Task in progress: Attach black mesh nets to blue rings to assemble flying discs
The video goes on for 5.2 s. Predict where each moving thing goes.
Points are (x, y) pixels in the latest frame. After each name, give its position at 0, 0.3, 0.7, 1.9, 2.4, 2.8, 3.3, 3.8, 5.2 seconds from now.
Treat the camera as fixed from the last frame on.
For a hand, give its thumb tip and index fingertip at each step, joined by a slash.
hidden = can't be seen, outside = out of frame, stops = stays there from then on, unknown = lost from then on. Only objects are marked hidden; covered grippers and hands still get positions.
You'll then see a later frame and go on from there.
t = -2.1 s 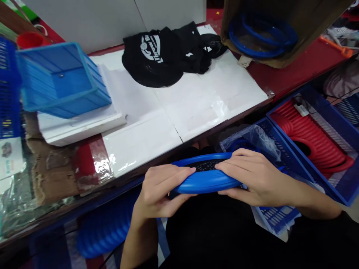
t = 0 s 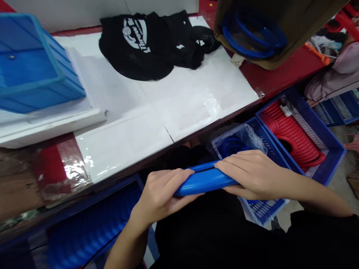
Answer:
blue ring flying disc with black mesh: (206, 179) (208, 174) (209, 175) (214, 171) (213, 179) (204, 183) (218, 168) (213, 174) (201, 169)
left hand: (203, 190)/(198, 174) (178, 192)/(181, 172) (206, 192)/(210, 171) (205, 192)/(206, 167) (206, 192)/(207, 176) (136, 206)/(152, 181) (215, 186)/(218, 166) (205, 187)/(211, 170) (196, 167)/(203, 154)
right hand: (221, 186)/(215, 169) (236, 182)/(225, 163) (223, 187)/(220, 171) (231, 179)/(224, 165) (224, 195)/(222, 175) (249, 175)/(239, 158) (232, 186)/(226, 164) (222, 188)/(218, 170) (206, 169)/(208, 159)

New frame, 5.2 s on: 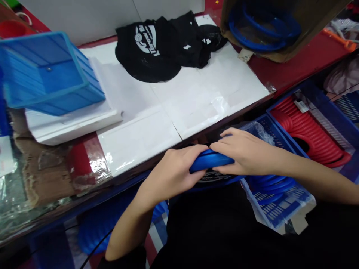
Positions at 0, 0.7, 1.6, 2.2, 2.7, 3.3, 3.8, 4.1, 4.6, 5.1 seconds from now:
blue ring flying disc with black mesh: (209, 166) (213, 164) (218, 172) (221, 170) (219, 174) (218, 176) (225, 171) (222, 170) (222, 170) (214, 174)
left hand: (203, 164)/(210, 151) (196, 197)/(197, 169) (205, 184)/(212, 175) (206, 173)/(214, 162) (214, 183)/(216, 167) (205, 193)/(215, 175) (214, 193)/(222, 171) (217, 185)/(222, 172) (200, 183)/(200, 164) (204, 195)/(210, 171)
right hand: (213, 166)/(216, 157) (242, 165)/(234, 157) (234, 182)/(223, 168) (228, 177)/(224, 166) (229, 181)/(224, 170) (233, 188)/(224, 173) (238, 190)/(229, 169) (229, 187)/(221, 174) (248, 181)/(236, 160) (225, 186)/(220, 167)

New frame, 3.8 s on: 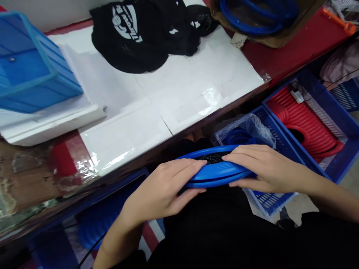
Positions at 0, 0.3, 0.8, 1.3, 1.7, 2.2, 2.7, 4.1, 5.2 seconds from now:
blue ring flying disc with black mesh: (215, 166) (213, 165) (212, 165) (204, 169) (201, 168) (198, 168) (193, 167) (191, 164) (205, 151)
left hand: (204, 188)/(212, 166) (208, 180)/(213, 167) (190, 179)/(190, 160) (194, 190)/(199, 167) (196, 187)/(195, 164) (194, 188)/(196, 167) (191, 180)/(192, 165) (175, 174)/(169, 159) (168, 170)/(166, 160)
right hand: (229, 184)/(220, 163) (219, 181)/(212, 169) (238, 175)/(227, 154) (216, 180)/(211, 161) (217, 179)/(208, 162) (209, 189)/(199, 167) (199, 176)/(194, 164) (215, 171)/(209, 154) (233, 144)/(231, 133)

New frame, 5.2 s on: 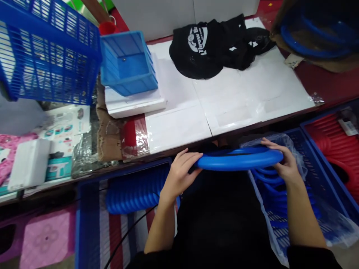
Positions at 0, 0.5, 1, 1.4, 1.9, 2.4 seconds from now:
blue ring flying disc with black mesh: (238, 158) (215, 163) (200, 166) (203, 168) (211, 165) (207, 160)
left hand: (201, 166)/(204, 157) (214, 172)/(218, 160) (187, 175)/(186, 162) (197, 181)/(198, 162) (200, 179)/(202, 157) (203, 170)/(202, 155)
right hand: (267, 160)/(267, 148) (234, 165)/(229, 155) (219, 171)/(214, 156) (216, 177)/(209, 163) (228, 171)/(222, 157) (220, 168)/(217, 151)

